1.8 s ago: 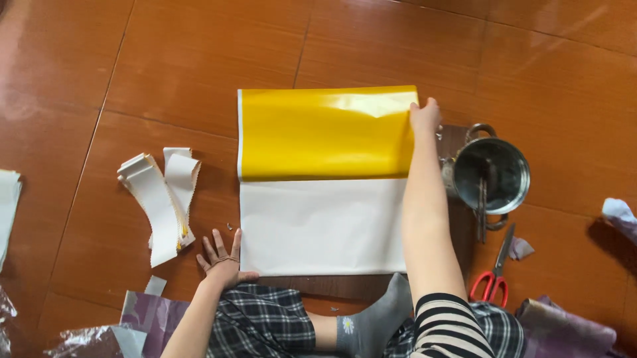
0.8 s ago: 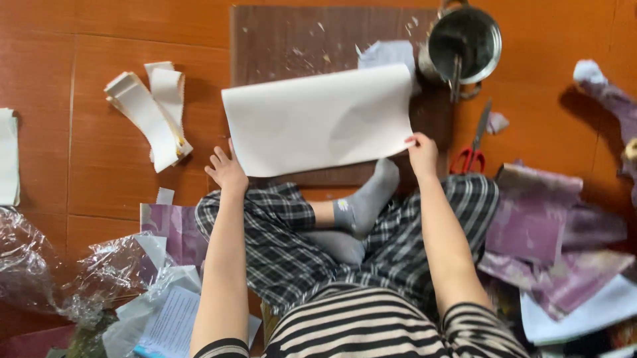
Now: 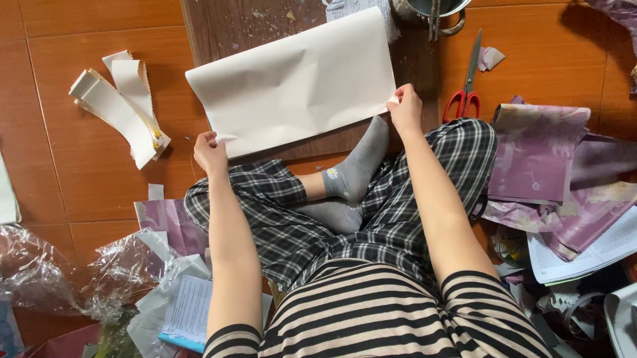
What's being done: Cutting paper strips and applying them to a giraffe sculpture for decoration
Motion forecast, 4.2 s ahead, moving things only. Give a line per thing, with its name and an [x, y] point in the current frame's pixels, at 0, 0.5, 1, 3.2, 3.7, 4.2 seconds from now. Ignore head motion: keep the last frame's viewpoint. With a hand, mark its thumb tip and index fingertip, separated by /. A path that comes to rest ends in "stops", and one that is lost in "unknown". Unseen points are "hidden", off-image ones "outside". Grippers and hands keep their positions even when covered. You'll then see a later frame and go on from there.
left hand: [223, 143]/[215, 134] [223, 145]/[214, 136] [275, 111]/[267, 89] [220, 150]/[213, 142] [235, 145]/[215, 128] [240, 145]/[220, 126]
right hand: [391, 103]/[397, 94] [390, 113]/[399, 106] [289, 101]/[281, 86] unknown

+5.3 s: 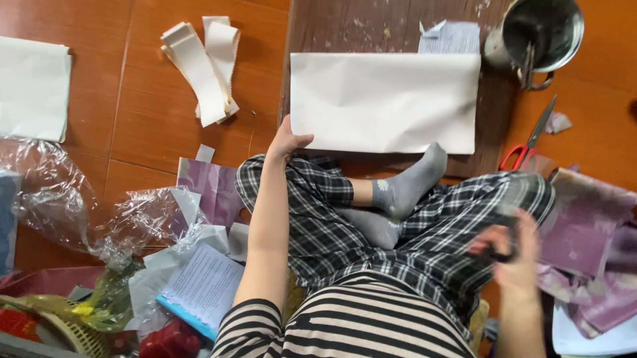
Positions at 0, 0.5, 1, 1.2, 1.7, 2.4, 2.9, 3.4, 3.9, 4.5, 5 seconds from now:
large white and yellow paper sheet: [383, 102] [388, 98] [386, 98] [384, 98] [384, 101] [386, 99] [383, 101] [383, 100] [389, 98] [396, 98] [396, 98]
black-handled pinking shears: [506, 239] [328, 178] [320, 167] [320, 166] [321, 160] [322, 129] [317, 118] [318, 115] [317, 93] [316, 81] [358, 145]
white paper strip: hidden hidden hidden hidden hidden hidden hidden hidden [300, 84] [298, 84] [200, 79]
left hand: [314, 134]/[301, 113] [317, 133]/[300, 109] [320, 135]/[301, 107] [317, 132]/[300, 106] [314, 125]/[286, 100] [315, 120]/[296, 91] [313, 120]/[295, 87] [304, 120]/[291, 85] [311, 117]/[294, 84] [306, 117]/[294, 84] [232, 97]/[196, 95]
right hand: [489, 231]/[513, 210] [321, 182]/[318, 188] [307, 174]/[311, 177] [307, 173]/[310, 178] [306, 162]/[310, 169] [309, 129]/[312, 143] [293, 120]/[304, 135] [302, 123]/[319, 99] [299, 99]/[319, 79] [299, 87]/[320, 66] [357, 157]/[363, 131]

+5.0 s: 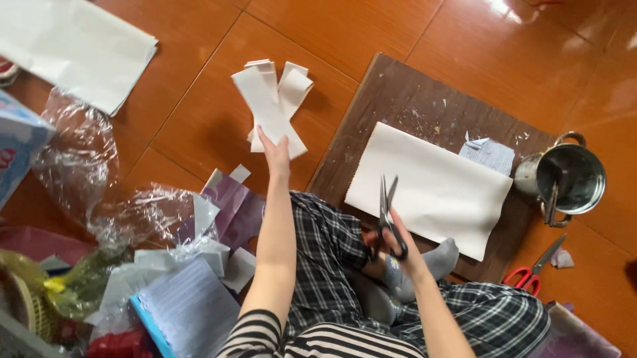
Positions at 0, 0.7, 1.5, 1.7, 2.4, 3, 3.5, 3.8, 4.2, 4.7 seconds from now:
black-handled pinking shears: [386, 219] [373, 254] [375, 229] [372, 227] [374, 213] [375, 198] [381, 186] [391, 177] [390, 171] [393, 162]
white paper strip: [269, 113] [247, 112] stops
left hand: [287, 136]/[256, 123] [358, 195]/[352, 190] [367, 205]/[358, 190] [369, 205]/[360, 188] [371, 183]/[354, 164] [363, 191]/[359, 162] [366, 196]/[362, 161] [370, 192]/[360, 159] stops
right hand: [384, 231]/[393, 208] [364, 256]/[369, 238] [361, 231]/[368, 216] [356, 218]/[370, 205] [360, 206]/[376, 193] [359, 196]/[377, 183] [366, 184]/[384, 172] [377, 167]/[387, 158] [370, 166]/[387, 154] [380, 160]/[397, 148]

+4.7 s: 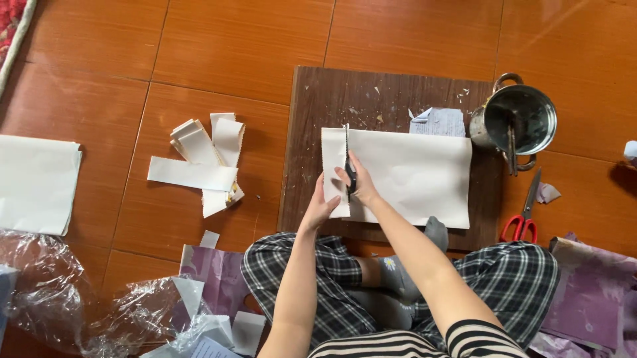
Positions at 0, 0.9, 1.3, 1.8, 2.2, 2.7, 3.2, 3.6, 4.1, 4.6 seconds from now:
large white and yellow paper sheet: [409, 178] [409, 178] [409, 178] [397, 184] [389, 182] [389, 182] [391, 183] stops
black-handled pinking shears: [348, 164] [389, 235] [393, 258] [377, 281] [361, 254] [357, 249] [357, 234] [359, 219] [360, 207] [361, 194]
white paper strip: [334, 171] [176, 206] [175, 211] [193, 218] stops
left hand: [338, 200]/[323, 171] [209, 215]/[170, 217] [217, 212]/[193, 212] [357, 217]/[347, 212] [349, 219]/[336, 208] [353, 219]/[340, 211] [353, 213]/[323, 188] [354, 215]/[330, 185] [356, 216]/[334, 185] [355, 217]/[335, 182]
right hand: [335, 168]/[348, 149] [379, 242]/[388, 215] [383, 260]/[391, 236] [363, 297]/[366, 261] [350, 260]/[354, 235] [340, 257]/[352, 233] [342, 240]/[354, 218] [345, 223]/[355, 200] [348, 208]/[357, 190] [348, 197]/[359, 179]

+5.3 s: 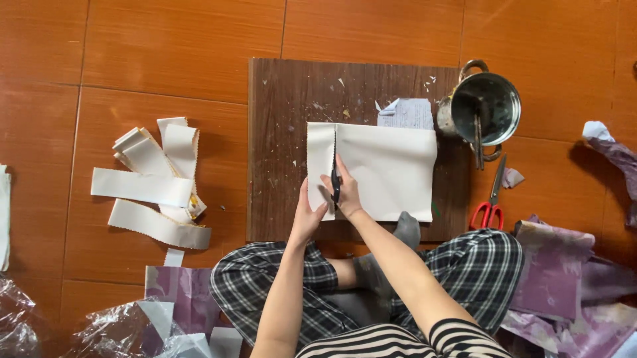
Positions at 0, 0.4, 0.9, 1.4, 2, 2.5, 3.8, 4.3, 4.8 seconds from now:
large white and yellow paper sheet: [378, 173] [385, 170] [385, 170] [385, 170] [382, 176] [368, 179] stops
black-handled pinking shears: [335, 173] [339, 155] [352, 197] [386, 244] [384, 276] [362, 267] [352, 236] [347, 221] [345, 210]
white paper strip: [320, 170] [324, 170] [237, 155] [152, 230] [149, 247] stops
left hand: [330, 204]/[308, 174] [330, 205]/[311, 175] [254, 193]/[224, 177] [185, 236]/[161, 242] [344, 201]/[334, 195] [341, 220]/[328, 209] [343, 210]/[315, 185] [340, 212]/[315, 185] [340, 218]/[319, 185]
right hand: [321, 175]/[335, 156] [321, 157]/[337, 137] [342, 203]/[348, 176] [379, 249]/[389, 222] [377, 287]/[380, 257] [354, 277]/[354, 250] [340, 249]/[345, 222] [335, 227]/[342, 203] [331, 219]/[342, 193]

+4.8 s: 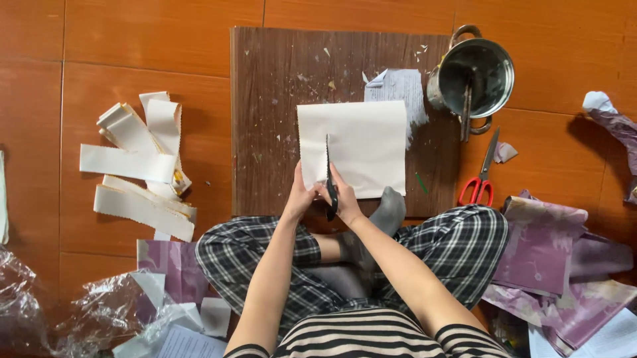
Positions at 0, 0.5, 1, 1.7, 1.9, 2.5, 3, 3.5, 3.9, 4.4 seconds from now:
large white and yellow paper sheet: [352, 150] [351, 150] [358, 150] [371, 148] [371, 148] [371, 148] [371, 148] [365, 151] [350, 152] [348, 154]
black-handled pinking shears: [329, 179] [327, 169] [331, 153] [332, 134] [328, 140] [380, 213] [388, 222] [361, 237] [348, 244] [341, 226]
white paper strip: hidden hidden [313, 149] [314, 145] [301, 141] [132, 212] [140, 218] stops
left hand: [324, 187]/[303, 154] [326, 186]/[305, 152] [326, 182]/[304, 154] [327, 177]/[306, 150] [310, 172]/[293, 141] [166, 222]/[132, 223] [334, 178]/[327, 169] [348, 192]/[335, 178] [334, 188]/[321, 177] [336, 193]/[322, 182]
right hand: [315, 187]/[327, 162] [311, 174]/[326, 150] [315, 156]/[331, 133] [311, 142]/[328, 118] [319, 144]/[329, 121] [374, 218]/[382, 191] [387, 225]/[390, 204] [357, 254]/[357, 221] [347, 253]/[342, 232] [330, 233]/[337, 208]

